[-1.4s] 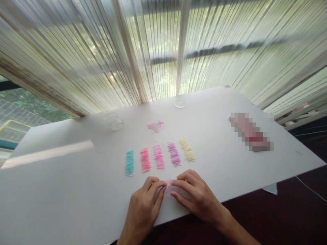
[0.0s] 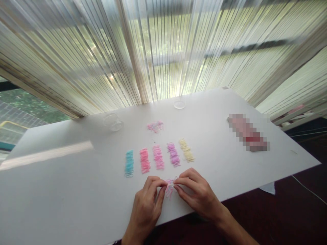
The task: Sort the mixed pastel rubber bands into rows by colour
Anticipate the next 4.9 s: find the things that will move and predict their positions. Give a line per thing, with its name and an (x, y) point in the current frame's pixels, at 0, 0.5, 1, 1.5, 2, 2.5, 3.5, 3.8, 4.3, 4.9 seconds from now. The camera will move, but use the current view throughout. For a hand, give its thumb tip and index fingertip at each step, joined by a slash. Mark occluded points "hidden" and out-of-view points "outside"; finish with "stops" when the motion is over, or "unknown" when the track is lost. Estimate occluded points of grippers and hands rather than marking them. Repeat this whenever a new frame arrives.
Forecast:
yellow rubber band: (173, 182) (183, 178) (189, 149) (188, 149) (189, 150) (189, 150) hidden hidden hidden hidden
right hand: (177, 185)/(173, 184) (187, 179)/(185, 179) (194, 150)/(192, 151) (194, 149)/(190, 151) (196, 152)/(190, 151) (196, 152)/(191, 150) (197, 151)/(190, 147) (187, 175)/(182, 172) (174, 185)/(172, 186) (173, 187)/(170, 184)

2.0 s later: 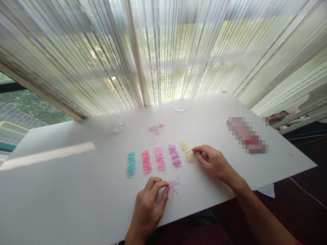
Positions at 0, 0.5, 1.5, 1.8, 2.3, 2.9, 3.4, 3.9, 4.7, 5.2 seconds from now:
pink rubber band: hidden hidden hidden hidden hidden hidden hidden (165, 184) (148, 175) (148, 176)
left hand: (165, 188)/(169, 186) (166, 189)/(169, 186) (166, 188)/(169, 187) (161, 189)/(166, 185) (165, 190)/(167, 190) (163, 191)/(165, 192) (163, 192)/(166, 191) (161, 188)/(163, 185) (145, 180)/(145, 176) (147, 184)/(149, 181)
right hand: (197, 153)/(191, 152) (197, 153)/(192, 152) (198, 152)/(192, 148) (189, 176)/(184, 173) (176, 186)/(174, 187) (175, 188)/(172, 185) (176, 186)/(172, 188) (172, 186)/(169, 186) (174, 183)/(171, 184) (174, 183)/(171, 184)

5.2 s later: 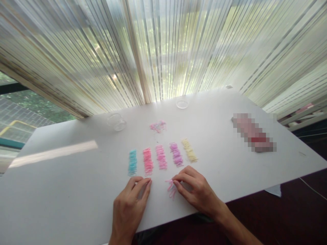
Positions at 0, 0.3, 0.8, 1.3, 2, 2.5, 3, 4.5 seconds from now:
left hand: (148, 183)/(150, 180) (150, 179)/(151, 174) (149, 180)/(151, 173) (153, 185)/(154, 181) (165, 192)/(168, 193) (162, 191)/(165, 192) (162, 189)/(165, 191) (161, 190)/(164, 190)

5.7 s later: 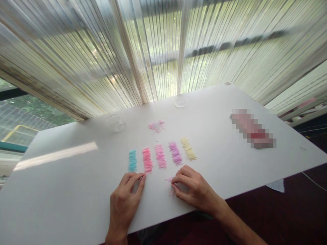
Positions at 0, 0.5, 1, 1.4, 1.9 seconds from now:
light pink rubber band: (168, 180) (168, 180) (168, 180) (168, 180) (164, 172)
left hand: (144, 178)/(144, 175) (148, 181)/(149, 178) (151, 181)/(153, 177) (163, 184)/(166, 183) (159, 177)/(161, 174)
right hand: (174, 184)/(172, 186) (175, 184)/(171, 186) (175, 181)/(172, 184) (176, 180)/(172, 182) (176, 177)/(172, 178)

